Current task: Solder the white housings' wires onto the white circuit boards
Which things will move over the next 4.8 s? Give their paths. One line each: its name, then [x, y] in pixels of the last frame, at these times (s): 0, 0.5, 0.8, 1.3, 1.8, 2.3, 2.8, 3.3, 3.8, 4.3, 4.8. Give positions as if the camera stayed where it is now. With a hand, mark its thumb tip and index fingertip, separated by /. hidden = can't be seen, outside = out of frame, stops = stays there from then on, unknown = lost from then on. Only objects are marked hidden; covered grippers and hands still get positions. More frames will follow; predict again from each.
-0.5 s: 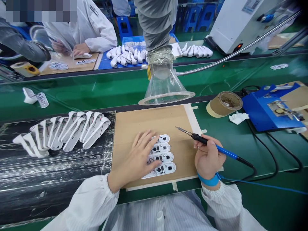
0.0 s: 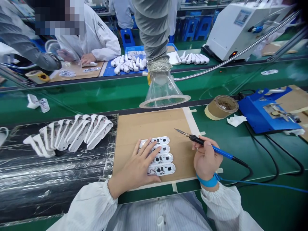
blue soldering iron: [210, 146] [205, 148] [207, 148] [209, 148] [201, 145] [188, 137] [199, 136] [207, 146] [202, 145] stops
white plastic housing with wires: [100, 135] [93, 136] [98, 136] [141, 125] [144, 121] [154, 127] [163, 128] [167, 128] stops
left hand: [163, 184]/[164, 148] [110, 133]/[117, 126] [109, 127]/[112, 131] [130, 128]/[133, 129] [137, 126]/[139, 128] [149, 131]/[146, 135] [157, 135]/[160, 138] [161, 138]/[164, 142] stops
right hand: [206, 142]/[200, 139] [203, 145]/[198, 142] [203, 144]/[197, 141] [206, 144]/[200, 140] [198, 141]/[193, 136] [183, 135]/[180, 128] [193, 136]/[192, 125] [201, 142]/[196, 140] [196, 141]/[191, 142] stops

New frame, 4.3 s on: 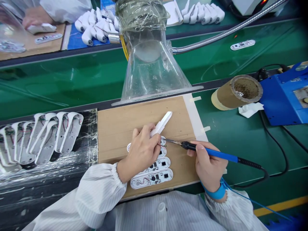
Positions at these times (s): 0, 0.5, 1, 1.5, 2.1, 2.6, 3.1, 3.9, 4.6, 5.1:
blue soldering iron: [204, 150] [205, 150] [204, 148] [204, 149] [206, 149] [208, 150] [212, 150] [210, 156] [205, 156] [208, 155]
right hand: [196, 144]/[190, 144] [198, 143]/[191, 144] [196, 143]/[190, 142] [196, 143]/[190, 143] [198, 143]/[191, 143] [201, 144]/[194, 143] [205, 143]/[197, 142] [203, 149]/[196, 148] [197, 149]/[191, 148] [200, 149]/[194, 148]

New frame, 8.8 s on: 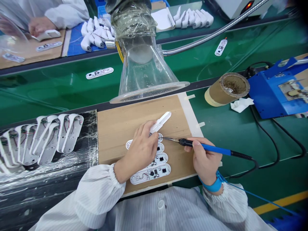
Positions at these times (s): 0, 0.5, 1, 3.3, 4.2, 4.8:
blue soldering iron: [200, 146] [199, 145] [199, 145] [203, 145] [209, 144] [209, 145]
white plastic housing with wires: [160, 123] [160, 123] [161, 123] [16, 88] stops
white plastic housing with wires: [73, 133] [73, 133] [73, 133] [73, 133] [73, 133] [80, 136]
white oval circuit board: hidden hidden hidden [46, 77] [146, 142] [146, 142]
left hand: [156, 138]/[157, 143] [156, 139]/[157, 143] [156, 138]/[158, 141] [27, 72]/[29, 79] [111, 134]/[118, 132] [80, 119]/[85, 121]
right hand: [193, 140]/[187, 140] [191, 140]/[186, 140] [191, 140]/[186, 140] [197, 139]/[192, 139] [204, 142]/[200, 137] [204, 140]/[198, 137]

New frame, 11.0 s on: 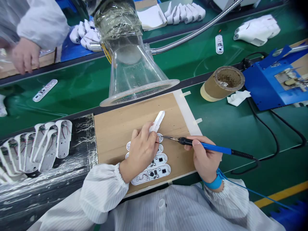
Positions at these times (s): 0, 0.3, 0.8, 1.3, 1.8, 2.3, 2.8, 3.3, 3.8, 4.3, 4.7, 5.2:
blue soldering iron: [200, 145] [199, 144] [198, 144] [199, 144] [198, 143] [199, 143] [200, 143] [201, 143] [200, 143] [199, 143] [194, 141] [187, 139]
white plastic housing with wires: [157, 123] [157, 122] [157, 122] [157, 122] [157, 122] [157, 122] [157, 122] [152, 120] [146, 122] stops
white oval circuit board: [145, 142] [145, 142] [145, 142] [145, 142] [145, 142] [145, 142] [145, 142] [140, 142] [135, 141] stops
left hand: [154, 136]/[155, 139] [154, 136]/[155, 139] [155, 135]/[155, 138] [155, 135]/[156, 137] [155, 135]/[156, 138] [155, 135]/[156, 139] [155, 135]/[156, 139] [149, 132]/[150, 136] [140, 140]/[144, 137] [141, 135]/[143, 138] [143, 134]/[144, 138] [143, 134]/[145, 138]
right hand: [192, 139]/[186, 139] [192, 139]/[186, 139] [191, 139]/[186, 139] [192, 138]/[186, 138] [190, 138]/[185, 138] [192, 138]/[187, 138] [191, 138]/[186, 137] [193, 138]/[188, 137] [194, 138]/[187, 137] [193, 138]/[187, 137] [186, 136]/[181, 136] [179, 135]/[174, 135]

